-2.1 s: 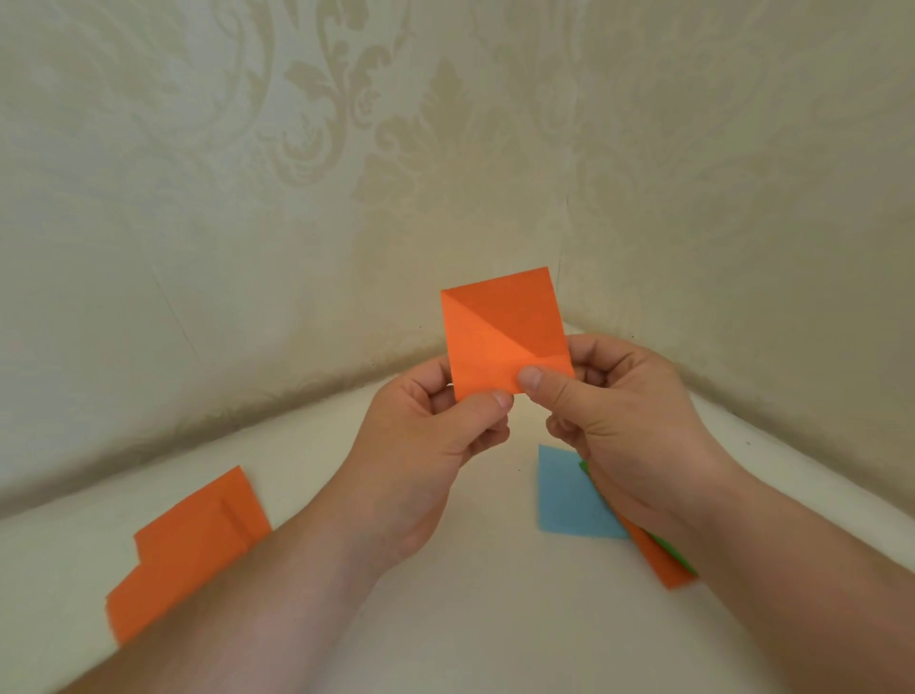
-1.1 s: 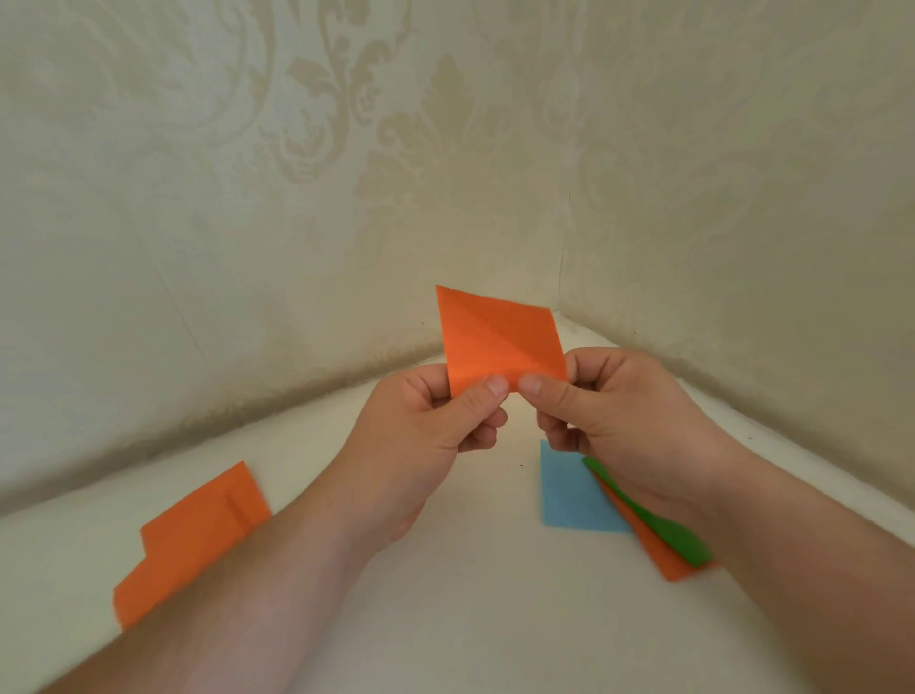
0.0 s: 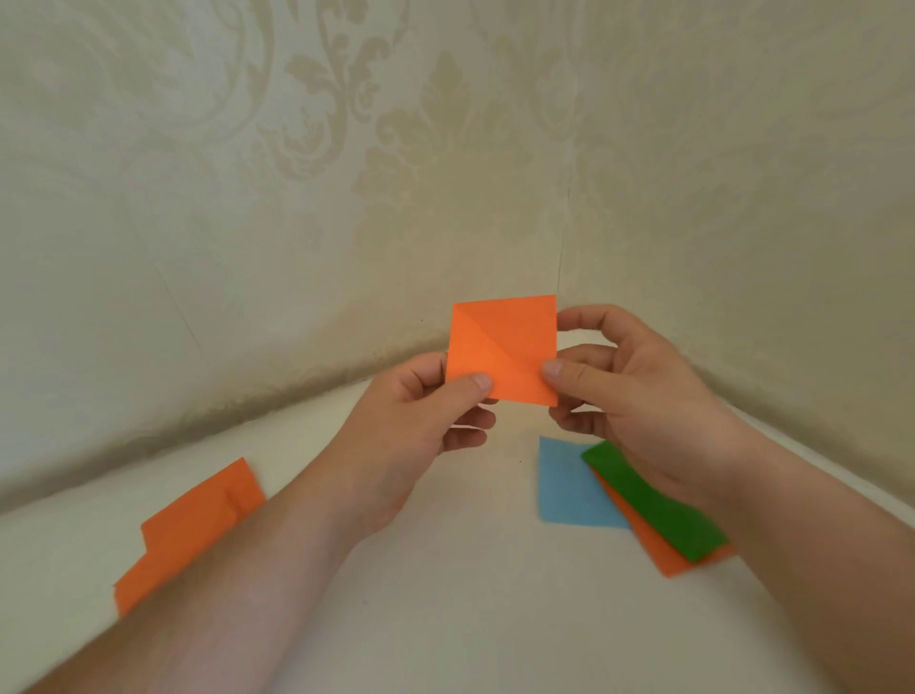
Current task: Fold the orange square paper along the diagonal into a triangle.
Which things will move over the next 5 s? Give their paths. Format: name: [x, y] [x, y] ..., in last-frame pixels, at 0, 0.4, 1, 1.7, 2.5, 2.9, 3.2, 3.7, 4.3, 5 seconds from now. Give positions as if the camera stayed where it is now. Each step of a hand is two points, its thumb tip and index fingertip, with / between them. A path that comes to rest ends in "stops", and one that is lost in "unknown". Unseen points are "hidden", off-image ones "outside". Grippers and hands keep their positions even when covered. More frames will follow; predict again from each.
orange square paper: [503, 349] [496, 364] [564, 412] [568, 409] [531, 427] [547, 416] [544, 424] [536, 435] [538, 444] [532, 464]
left hand: [482, 378]/[493, 387] [458, 367]/[455, 327] [523, 420]/[520, 393] [503, 396]/[519, 377] [502, 387]/[484, 354] [502, 380]/[504, 363] [501, 373]/[499, 355] [500, 377]/[506, 362] [503, 381]/[503, 354] [513, 397]/[491, 340]
right hand: [541, 369]/[545, 331] [534, 379]/[534, 309] [557, 344]/[567, 355] [557, 341]/[572, 347] [543, 395]/[521, 393] [519, 372]/[522, 378] [522, 370]/[520, 378] [526, 376]/[536, 394] [521, 377]/[540, 338] [528, 396]/[522, 413]

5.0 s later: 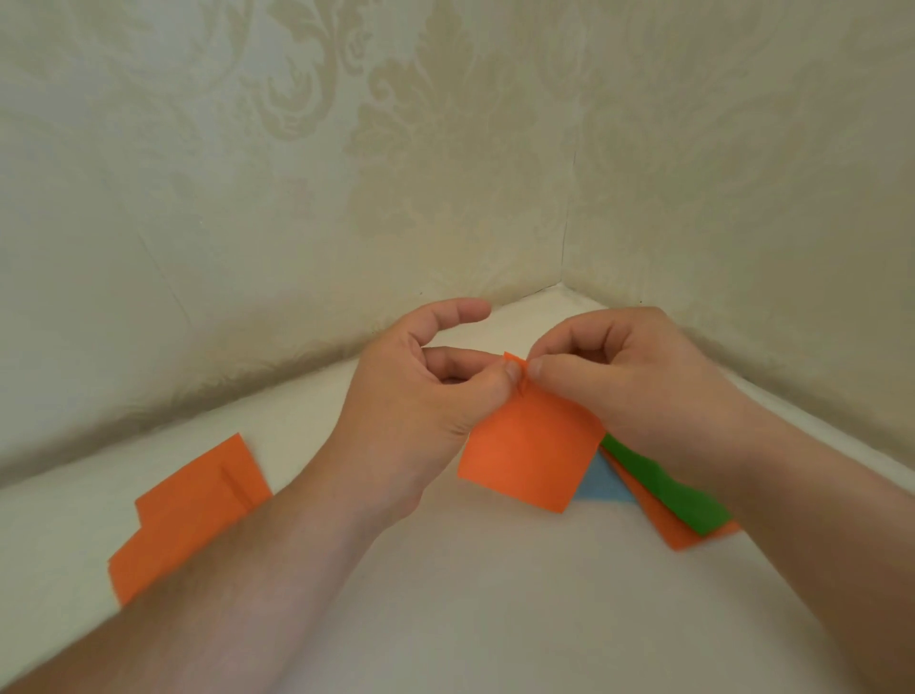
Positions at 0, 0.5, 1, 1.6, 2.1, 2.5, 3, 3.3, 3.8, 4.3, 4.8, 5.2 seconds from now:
orange square paper: [535, 436] [531, 432] [530, 434] [521, 444] [522, 450] [534, 418] [516, 337] [544, 339] [540, 328] [544, 366] [555, 374] [539, 362]
left hand: [515, 367]/[493, 308] [522, 379]/[500, 323] [518, 381]/[506, 335] [509, 383]/[521, 379] [506, 373]/[512, 389] [486, 362]/[495, 364] [463, 361]/[486, 340] [486, 362]/[502, 355] [480, 352]/[481, 335] [494, 366]/[511, 356] [504, 374]/[511, 369] [487, 359]/[493, 358]
right hand: [531, 366]/[524, 384] [529, 363]/[524, 380] [528, 360]/[528, 381] [520, 370]/[521, 390] [520, 378]/[525, 400] [527, 358]/[523, 340] [527, 399]/[511, 339] [533, 353]/[552, 358] [540, 353]/[574, 329] [522, 364]/[522, 350] [537, 365]/[524, 368] [565, 341]/[554, 344]

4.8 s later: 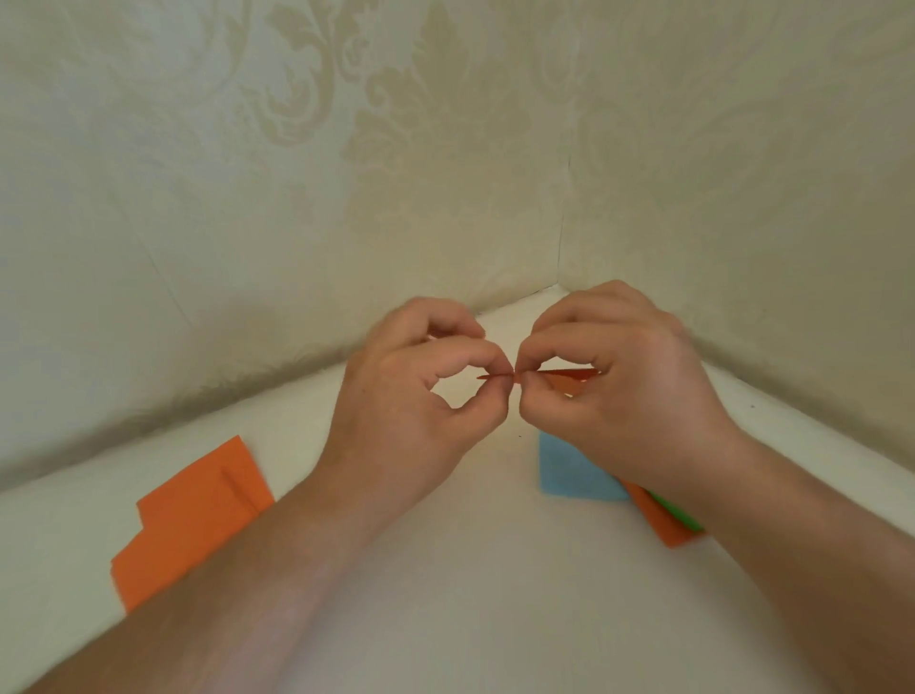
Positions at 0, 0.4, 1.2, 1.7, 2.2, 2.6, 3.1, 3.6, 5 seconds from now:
orange square paper: [550, 375] [534, 364] [561, 387] [527, 379] [502, 439] [510, 440] [550, 382] [595, 334] [535, 419]
left hand: [500, 376]/[507, 371] [484, 360]/[489, 360] [497, 376]/[507, 374] [494, 353]/[505, 333] [501, 366]/[510, 376] [505, 371]/[512, 382] [494, 394]/[502, 406] [473, 381]/[473, 395] [527, 387]/[509, 369]
right hand: [533, 366]/[520, 369] [560, 343]/[549, 345] [526, 372]/[517, 379] [528, 344]/[519, 345] [515, 352]/[510, 349] [521, 356]/[518, 370] [564, 302]/[563, 318] [634, 276]/[637, 282] [507, 363]/[509, 376]

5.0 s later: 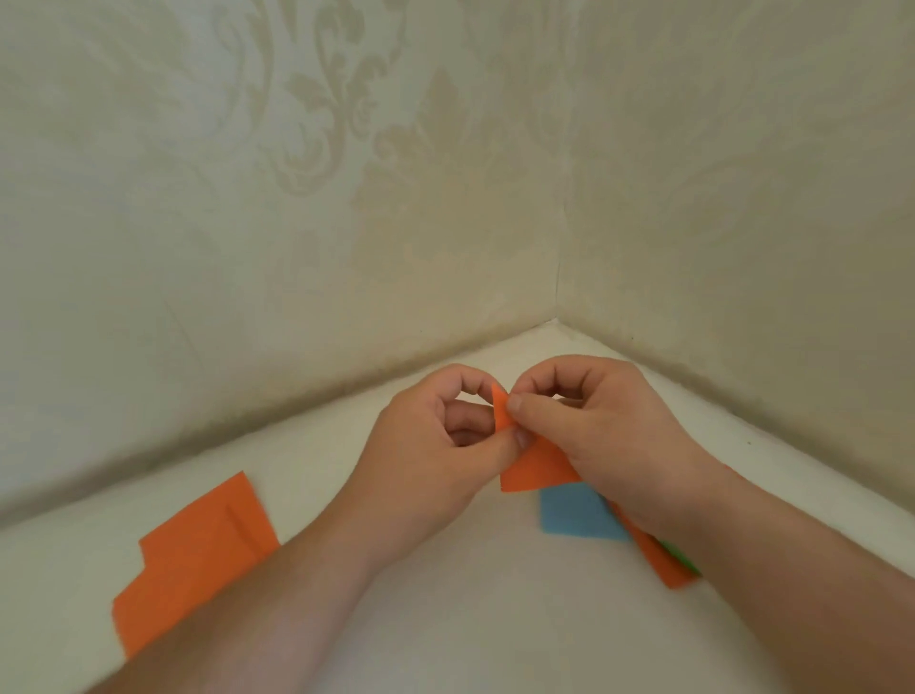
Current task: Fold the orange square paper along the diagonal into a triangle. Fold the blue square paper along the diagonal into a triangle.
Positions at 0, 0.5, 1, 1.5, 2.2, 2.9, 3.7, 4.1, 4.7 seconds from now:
orange square paper: [535, 458] [495, 425] [459, 433] [446, 458] [466, 401] [500, 389] stops
light blue paper: [579, 511] [579, 511] [579, 511] [579, 511] [579, 511] [564, 488] [519, 474] [505, 394] [498, 409]
left hand: [527, 426]/[509, 408] [445, 365]/[457, 377] [394, 441]/[410, 443] [445, 506]/[453, 474] [539, 445]/[526, 403] [507, 411]/[519, 376] [515, 440]/[523, 354] [469, 369]/[494, 356] [481, 430]/[504, 386]
right hand: [507, 402]/[509, 416] [533, 409]/[527, 420] [516, 420]/[504, 423] [446, 507]/[463, 483] [608, 398]/[612, 420] [546, 464]/[543, 440] [532, 445]/[522, 444] [549, 411]/[541, 369] [558, 406]/[536, 388]

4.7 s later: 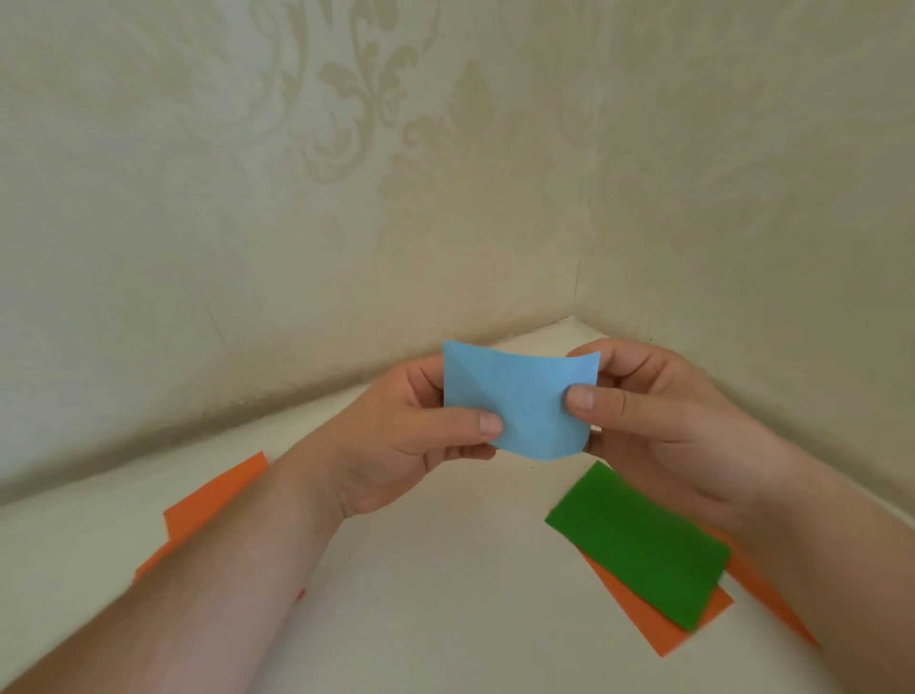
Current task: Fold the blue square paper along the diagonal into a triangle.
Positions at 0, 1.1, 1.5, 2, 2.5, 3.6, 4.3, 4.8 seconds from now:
light blue paper: [520, 402] [499, 417] [513, 403] [512, 395] [511, 429] [530, 450] [509, 473] [516, 461]
left hand: [499, 423]/[523, 380] [478, 411]/[497, 375] [502, 410]/[491, 340] [498, 384]/[488, 333] [518, 442]/[523, 341] [532, 413]/[545, 407] [519, 414]/[541, 397] [516, 432]/[531, 394]
right hand: [578, 402]/[555, 384] [535, 452]/[516, 424] [544, 432]/[524, 412] [545, 451]/[539, 428] [537, 441]/[559, 433] [528, 430]/[571, 436] [540, 490]/[524, 464] [533, 471]/[558, 475]

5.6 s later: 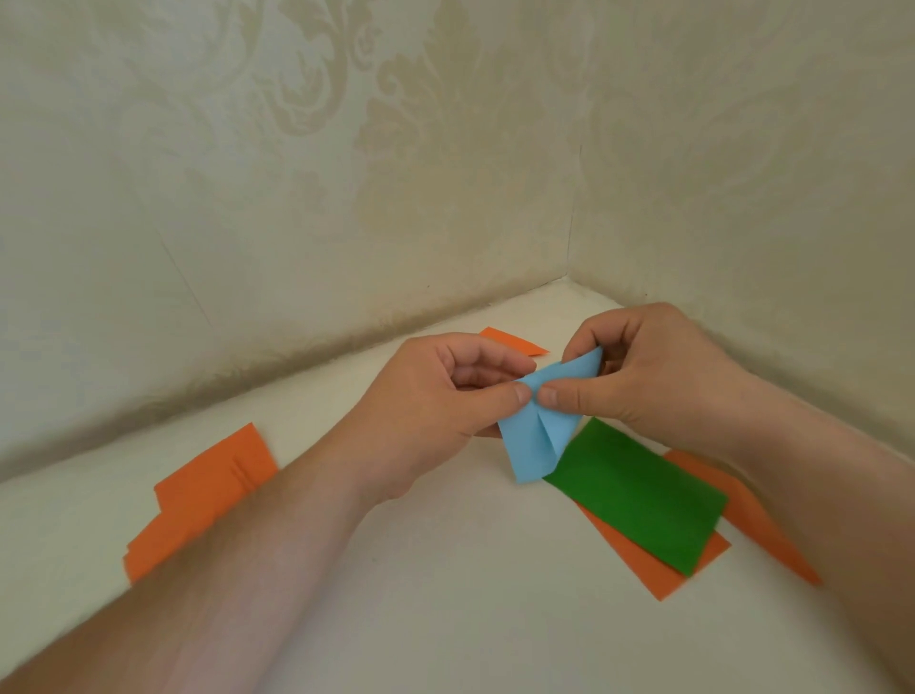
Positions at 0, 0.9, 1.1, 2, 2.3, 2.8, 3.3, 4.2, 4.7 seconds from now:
light blue paper: [543, 414] [540, 392] [535, 381] [522, 364] [492, 336] [513, 349] [506, 362] [515, 380] [518, 362]
left hand: [521, 392]/[532, 373] [517, 368]/[526, 347] [507, 359]/[510, 329] [492, 341]/[490, 311] [462, 317]/[454, 284] [480, 328]/[476, 293] [478, 336]/[473, 294] [491, 358]/[493, 291] [482, 356]/[498, 302]
right hand: [533, 395]/[556, 382] [536, 385]/[535, 313] [547, 369]/[542, 317] [535, 361]/[534, 373] [549, 343]/[547, 361] [529, 357]/[536, 390] [532, 341]/[520, 366] [557, 337]/[575, 340] [557, 325]/[567, 331]

